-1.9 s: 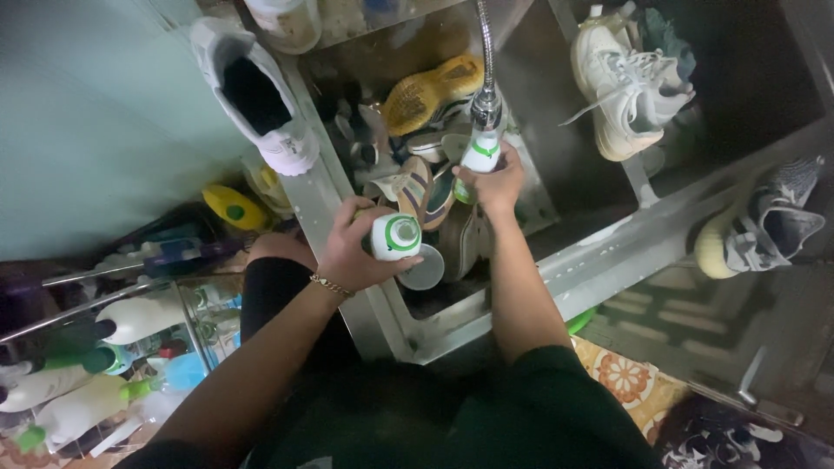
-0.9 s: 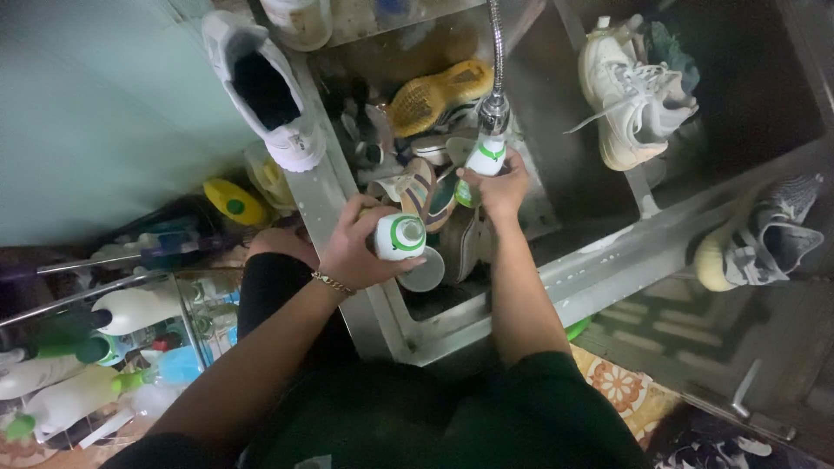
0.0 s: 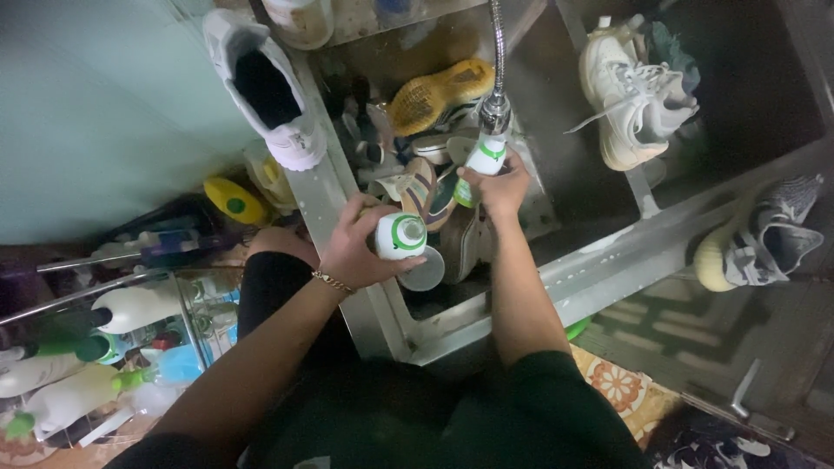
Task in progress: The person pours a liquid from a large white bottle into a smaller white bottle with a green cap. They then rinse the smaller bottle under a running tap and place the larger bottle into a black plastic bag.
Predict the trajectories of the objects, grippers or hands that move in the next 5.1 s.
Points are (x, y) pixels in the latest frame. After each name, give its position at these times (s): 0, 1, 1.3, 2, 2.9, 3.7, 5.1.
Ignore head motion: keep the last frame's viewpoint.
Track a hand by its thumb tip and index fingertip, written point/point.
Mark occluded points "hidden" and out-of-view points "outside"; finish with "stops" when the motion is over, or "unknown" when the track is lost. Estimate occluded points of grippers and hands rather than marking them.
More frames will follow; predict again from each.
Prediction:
large white bottle with green label: (482, 165) (484, 165) (483, 165) (484, 163) (523, 201) (542, 213) (548, 205)
small white spray bottle: (399, 236) (400, 235) (401, 234) (401, 234) (411, 231) stops
right hand: (460, 167)/(496, 149) (459, 167)/(498, 145) (461, 168)/(498, 146) (461, 166)/(500, 145) (495, 213)/(494, 181) (492, 214)/(481, 201) (471, 216)/(450, 215)

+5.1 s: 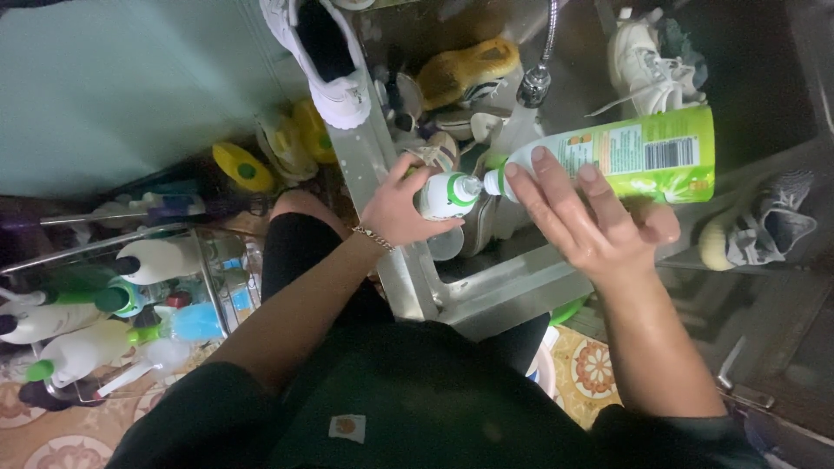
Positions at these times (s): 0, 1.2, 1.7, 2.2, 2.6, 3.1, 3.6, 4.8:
large white bottle with green label: (606, 162) (602, 153) (599, 155) (597, 155) (596, 154) (596, 145) (552, 145) hidden
right hand: (525, 172)/(512, 168) (515, 176)/(499, 170) (506, 178)/(497, 171) (503, 181)/(492, 173) (510, 178)/(497, 171) (536, 163)/(519, 150) (515, 165)/(569, 104) unknown

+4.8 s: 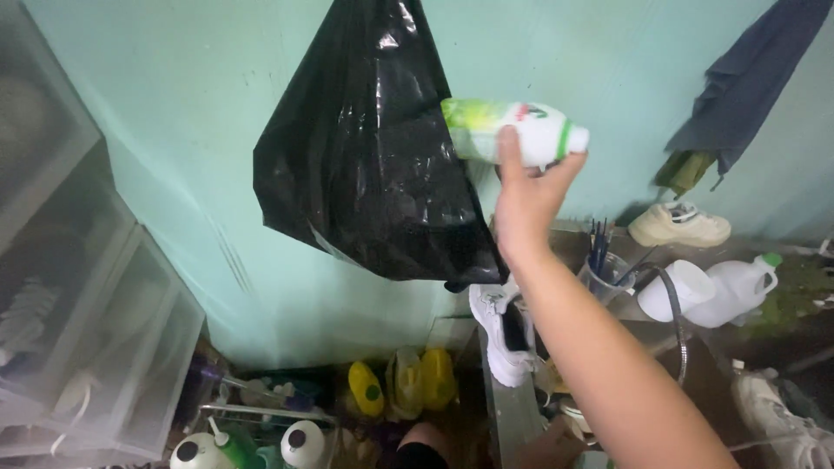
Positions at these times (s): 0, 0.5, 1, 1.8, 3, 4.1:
large white bottle with green label: (511, 133) (393, 74) (405, 81) hidden hidden hidden
right hand: (496, 126)/(561, 124) (374, 101)/(450, 42) (405, 91)/(446, 50) (430, 216)/(426, 191) (573, 348)/(563, 334) (693, 454)/(691, 450)

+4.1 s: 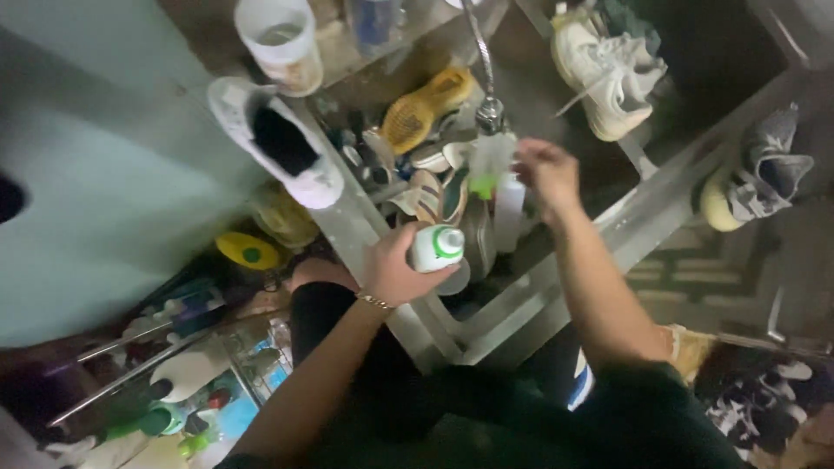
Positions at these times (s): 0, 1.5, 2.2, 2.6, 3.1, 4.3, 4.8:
small white spray bottle: (435, 248) (442, 243) (435, 248) (443, 247) (443, 289) (438, 330) (432, 319)
green trigger spray head: (483, 186) (640, 192) (465, 245) (473, 217) (479, 263) (469, 330) (472, 325)
left hand: (459, 264)/(428, 228) (459, 269)/(430, 225) (459, 267)/(432, 227) (464, 266)/(427, 231) (458, 293)/(433, 250) (455, 340)/(450, 282) (448, 332)/(447, 268)
right hand: (523, 145)/(522, 140) (606, 202)/(628, 159) (464, 254)/(439, 234) (459, 232)/(466, 203) (452, 273)/(459, 245) (447, 322)/(449, 303) (456, 318)/(456, 300)

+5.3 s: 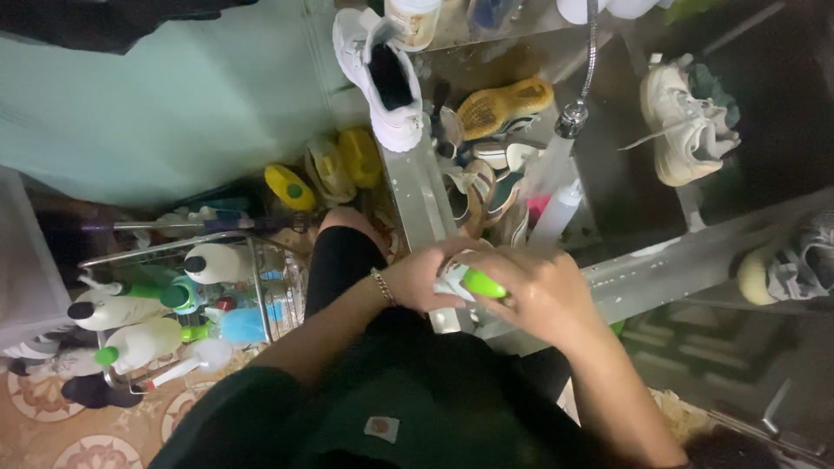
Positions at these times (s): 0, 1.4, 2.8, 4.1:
small white spray bottle: (455, 278) (544, 205) (533, 170) hidden
green trigger spray head: (482, 283) (598, 199) (535, 127) hidden
white sneaker with green insole: (508, 182) (508, 182) (508, 182) (533, 177)
left hand: (469, 307)/(479, 244) (466, 220)/(452, 188) (459, 203)/(452, 195) (454, 198)/(451, 196)
right hand: (463, 280)/(467, 261) (578, 209)/(593, 200) (533, 48)/(534, 46) (554, 185)/(555, 167)

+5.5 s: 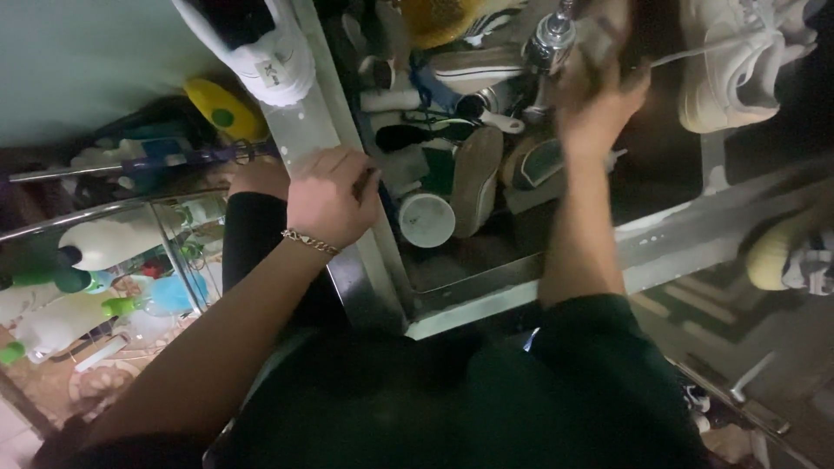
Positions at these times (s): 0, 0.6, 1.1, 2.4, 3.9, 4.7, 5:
tan striped sneaker: (589, 59) (540, 95) stops
clear plastic cup: hidden hidden (426, 37) outside outside hidden hidden
left hand: (377, 174)/(371, 171) (379, 175)/(375, 171) (381, 180)/(376, 182) (384, 175)/(380, 176) (384, 189)/(384, 184) (85, 269)/(43, 266) outside
right hand: (565, 71)/(610, 52) (395, 201)/(390, 155) (403, 76)/(411, 0) outside outside (457, 211)/(463, 195) (475, 234)/(488, 216)

